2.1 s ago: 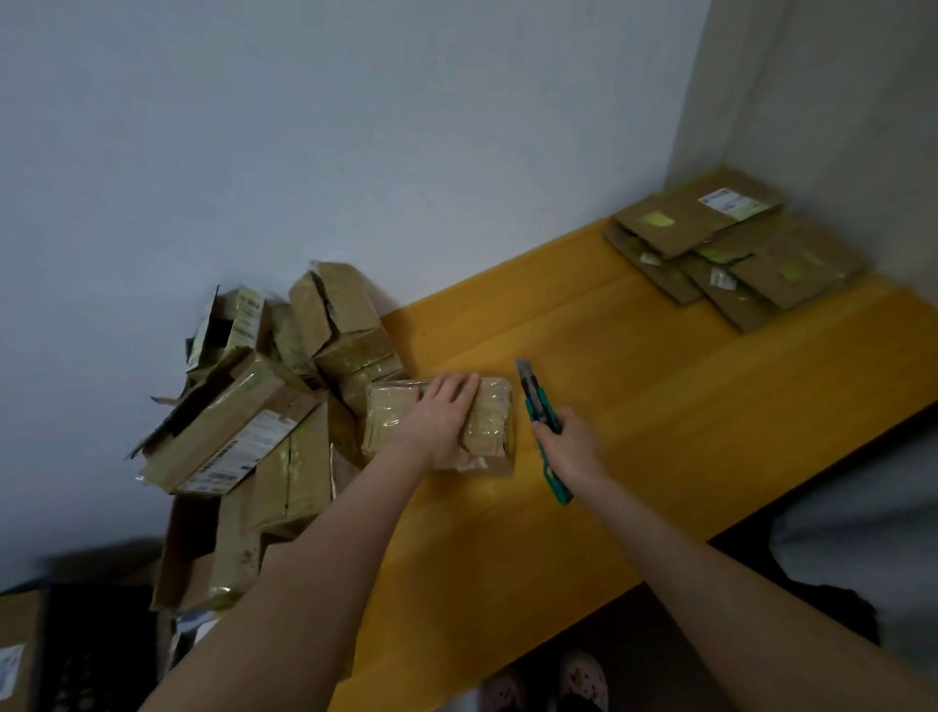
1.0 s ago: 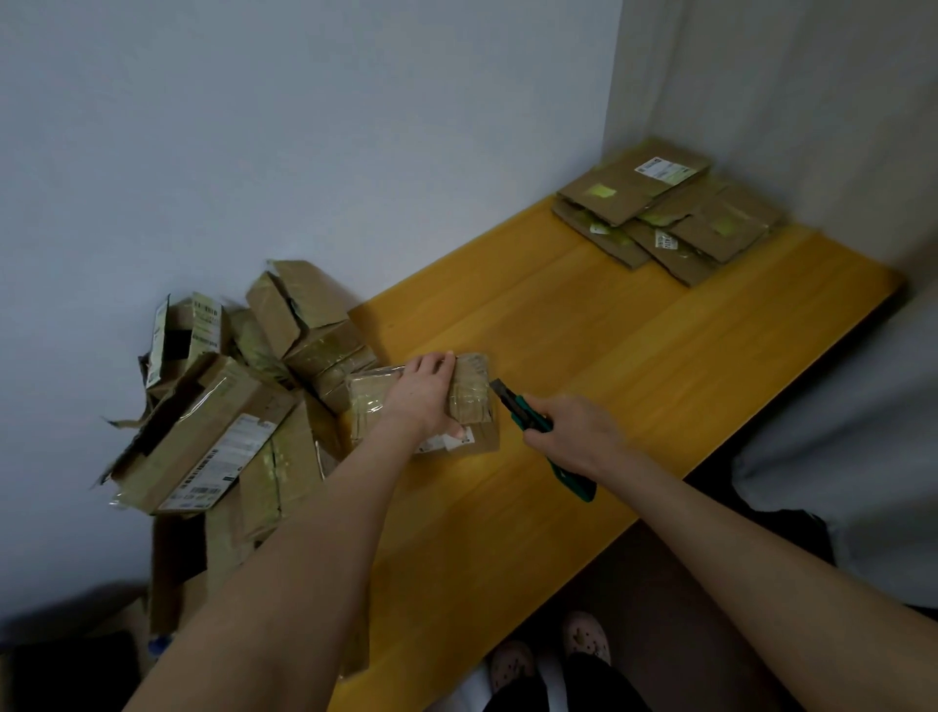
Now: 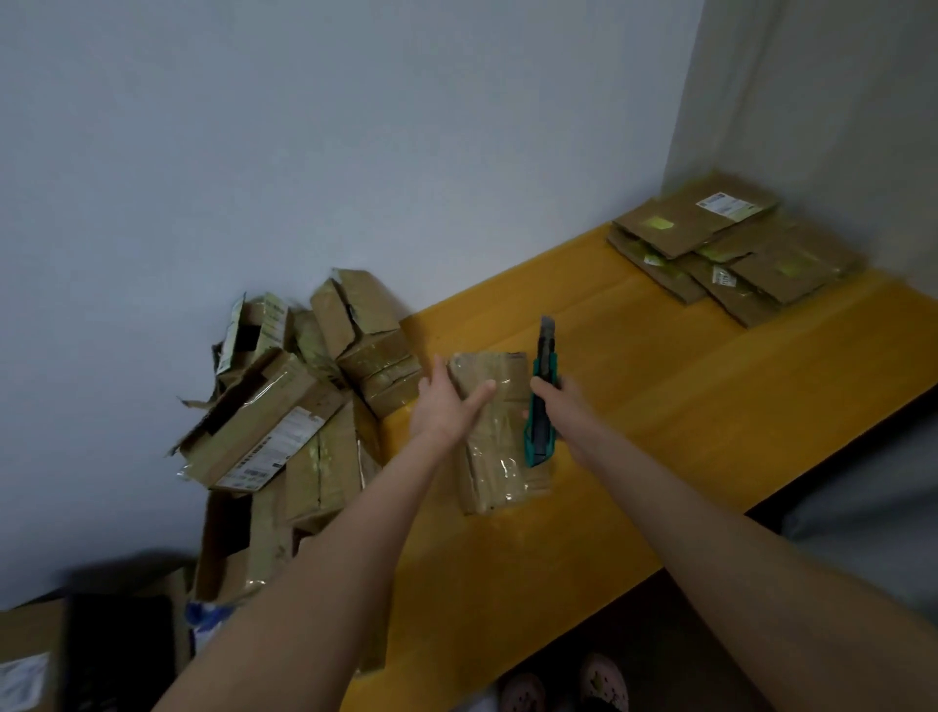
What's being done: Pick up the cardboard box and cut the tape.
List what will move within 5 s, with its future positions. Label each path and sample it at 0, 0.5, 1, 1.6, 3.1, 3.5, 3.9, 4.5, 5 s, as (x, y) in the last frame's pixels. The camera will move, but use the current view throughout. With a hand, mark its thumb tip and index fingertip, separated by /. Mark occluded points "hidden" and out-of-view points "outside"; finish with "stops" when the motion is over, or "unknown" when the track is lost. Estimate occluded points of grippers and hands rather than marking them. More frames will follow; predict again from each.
small taped cardboard box: (498, 432) (502, 439) (512, 447) (507, 464) (487, 437) stops
green utility knife: (542, 393) (524, 382) (539, 412) (522, 475) (461, 394) (415, 476) (383, 463) (434, 468) (542, 432)
left hand: (500, 383)/(436, 352) (491, 391)/(445, 361) (496, 391)/(456, 364) (475, 401)/(447, 389) (450, 429)/(416, 416) (445, 416)/(422, 421) (449, 414)/(425, 419) (449, 415)/(421, 419) (445, 417)/(411, 412)
right hand: (530, 377)/(535, 380) (523, 369)/(529, 379) (540, 406)/(534, 369) (527, 444)/(540, 447) (500, 388)/(509, 383) (497, 423)/(480, 397) (499, 412)/(483, 397) (546, 417)/(533, 416) (556, 410)/(566, 405)

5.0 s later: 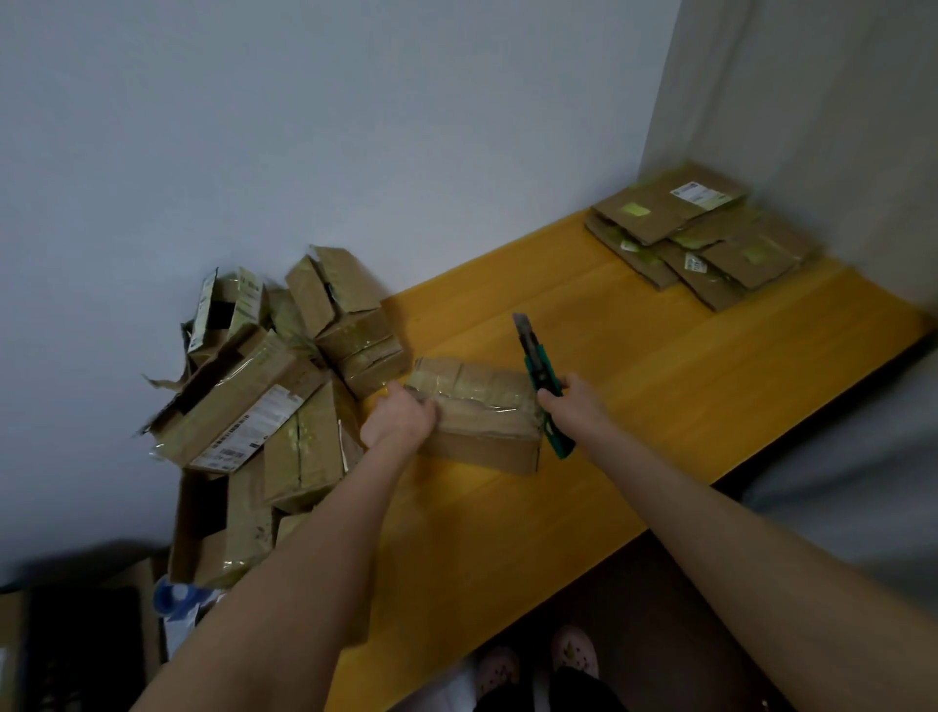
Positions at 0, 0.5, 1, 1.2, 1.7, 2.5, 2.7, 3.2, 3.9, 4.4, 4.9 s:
small taped cardboard box: (472, 415) (455, 412) (455, 408) (455, 410) (453, 408) (453, 435) (458, 436) (461, 435) (455, 440) (449, 444) (452, 448)
green utility knife: (544, 386) (562, 393) (572, 426) (577, 422) (586, 432) (540, 400) (547, 405) stops
left hand: (429, 395)/(393, 391) (502, 445)/(496, 348) (500, 435)/(489, 350) (502, 431)/(489, 349) (501, 427)/(489, 350) (463, 401)/(421, 360) (475, 412)/(434, 363) (461, 409)/(423, 363) (430, 383)/(424, 406) (435, 386)/(430, 375) (445, 368)/(431, 375)
right hand: (539, 387)/(548, 383) (549, 385)/(559, 386) (556, 420)/(550, 389) (559, 417)/(549, 386) (566, 432)/(553, 411) (548, 419)/(551, 406) (497, 385)/(511, 384) (477, 412)/(487, 440) (481, 420)/(484, 437) (459, 413)/(483, 368) (473, 420)/(486, 373)

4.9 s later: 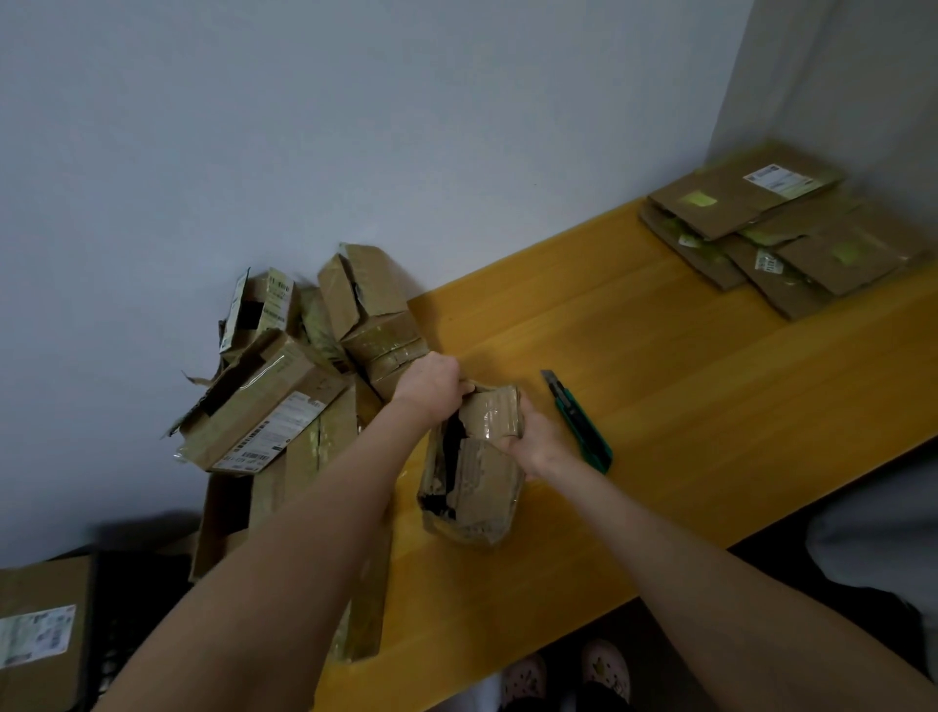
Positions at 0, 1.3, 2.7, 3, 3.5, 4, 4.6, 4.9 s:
small taped cardboard box: (473, 464) (472, 412) (471, 425) (470, 425) (471, 427) (472, 428) (481, 435) (492, 448)
green utility knife: (579, 424) (589, 397) (585, 449) (587, 458) (588, 444) (589, 454) (574, 423) (581, 445)
left hand: (469, 379)/(455, 385) (499, 388)/(518, 364) (505, 383)/(497, 378) (501, 383)/(497, 380) (502, 385)/(506, 376) (499, 384)/(503, 379) (491, 395)/(489, 369) (505, 389)/(480, 383)
right hand: (497, 435)/(515, 384) (580, 404)/(587, 398) (573, 438)/(568, 413) (573, 446)/(568, 421) (576, 428)/(572, 413) (575, 442)/(567, 427) (583, 450)/(589, 415) (539, 379)/(550, 383)

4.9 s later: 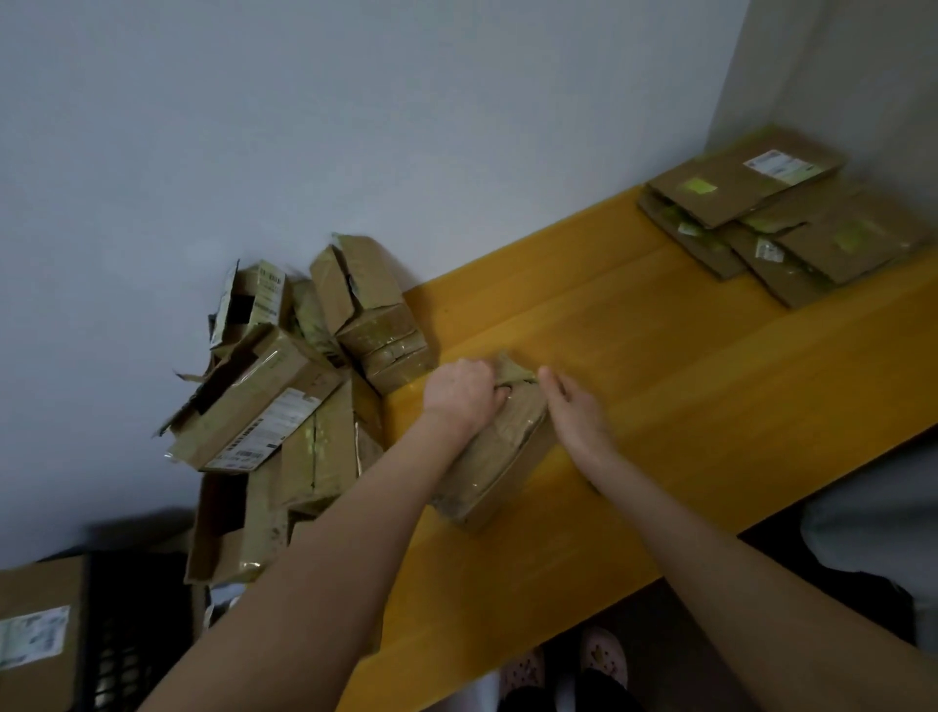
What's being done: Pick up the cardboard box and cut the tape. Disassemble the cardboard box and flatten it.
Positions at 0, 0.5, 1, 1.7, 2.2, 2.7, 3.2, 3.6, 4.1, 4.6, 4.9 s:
small taped cardboard box: (492, 442) (496, 445) (499, 437) (497, 424) (511, 437) (520, 458) (520, 455) (495, 436) (492, 393) (503, 390) (490, 391)
green utility knife: (582, 439) (590, 494) stops
left hand: (506, 381)/(479, 376) (519, 367)/(494, 377) (461, 360)/(466, 383) (404, 361)/(425, 377) (459, 339)/(463, 369) (482, 345)/(459, 372) (488, 330)/(469, 368) (473, 324)/(463, 353) (436, 381)/(363, 331) (413, 362)/(432, 373) (403, 338)/(440, 367)
right hand: (540, 371)/(551, 374) (530, 401)/(538, 390) (527, 389)/(560, 356) (558, 376)/(573, 385) (503, 408)/(556, 323) (551, 356)/(557, 383) (505, 403)/(547, 341) (528, 357)/(526, 343) (583, 326)/(582, 347) (613, 329)/(594, 337) (618, 333)/(574, 355)

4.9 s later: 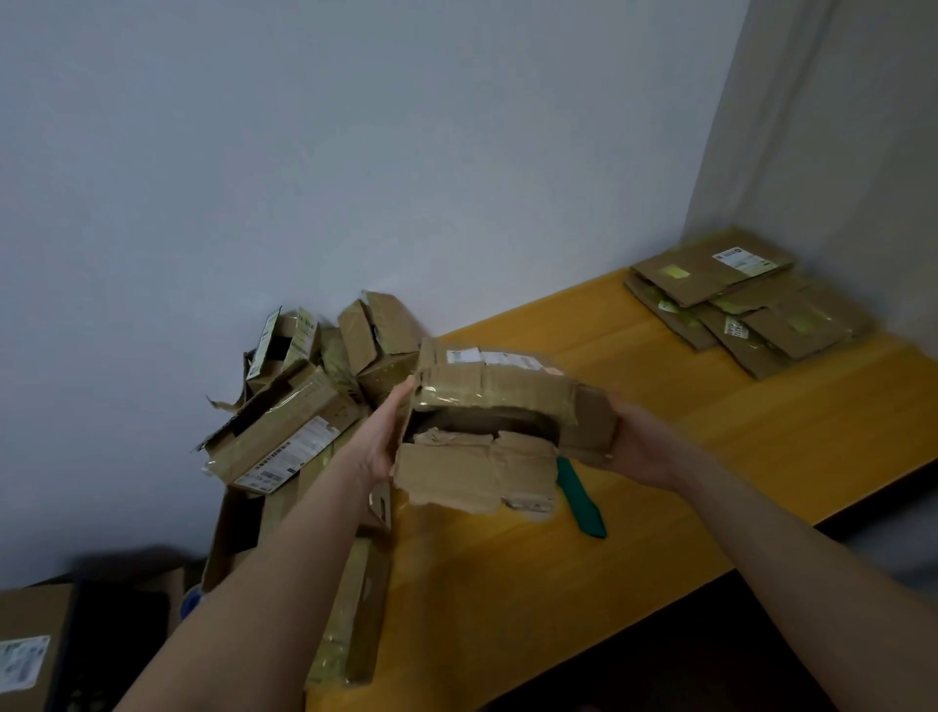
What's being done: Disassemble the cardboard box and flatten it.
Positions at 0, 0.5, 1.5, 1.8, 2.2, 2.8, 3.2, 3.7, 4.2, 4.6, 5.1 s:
small taped cardboard box: (494, 429) (523, 411) (499, 424) (498, 425) (496, 437) (485, 412) (496, 412) (494, 407) (513, 397) (525, 387) (496, 400)
left hand: (424, 378)/(451, 407) (489, 434)/(447, 374) (445, 421)/(437, 384) (462, 434)/(437, 381) (449, 406)/(441, 389) (408, 361)/(418, 386) (425, 349)/(434, 380) (412, 356)/(422, 378) (466, 435)/(434, 389) (415, 394)/(446, 424) (422, 418)/(408, 416)
right hand: (602, 384)/(566, 402) (548, 421)/(561, 406) (560, 386)/(558, 406) (548, 401)/(555, 413) (547, 422)/(556, 413) (551, 448)/(547, 407) (506, 428)/(564, 390) (566, 368)/(559, 383) (586, 367)/(582, 375) (612, 361)/(595, 361) (571, 408)/(581, 419)

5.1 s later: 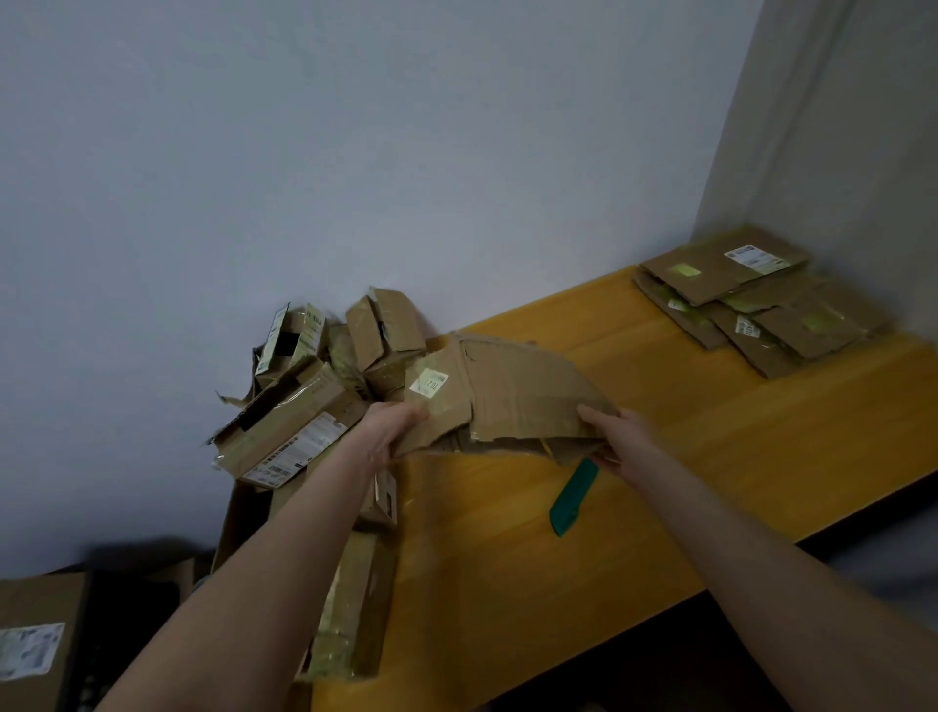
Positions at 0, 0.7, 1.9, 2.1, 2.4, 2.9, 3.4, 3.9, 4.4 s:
small taped cardboard box: (503, 398) (498, 457) (530, 441) (540, 452) (538, 428) (534, 412) (525, 420) (521, 434) (525, 503)
green utility knife: (573, 495) (573, 495) (668, 412) (676, 445) stops
left hand: (428, 414)/(415, 413) (433, 461)/(407, 440) (464, 457)/(455, 444) (476, 471)/(472, 447) (452, 459)/(446, 432) (465, 393)/(450, 383) (423, 374)/(428, 381) (450, 380)/(421, 375) (472, 463)/(435, 426)
right hand: (578, 406)/(588, 418) (550, 497)/(562, 498) (630, 442)/(636, 444) (579, 424)/(623, 414) (599, 422)/(608, 409) (607, 410)/(604, 387) (601, 408)/(603, 394) (601, 412)/(605, 406) (566, 457)/(591, 428)

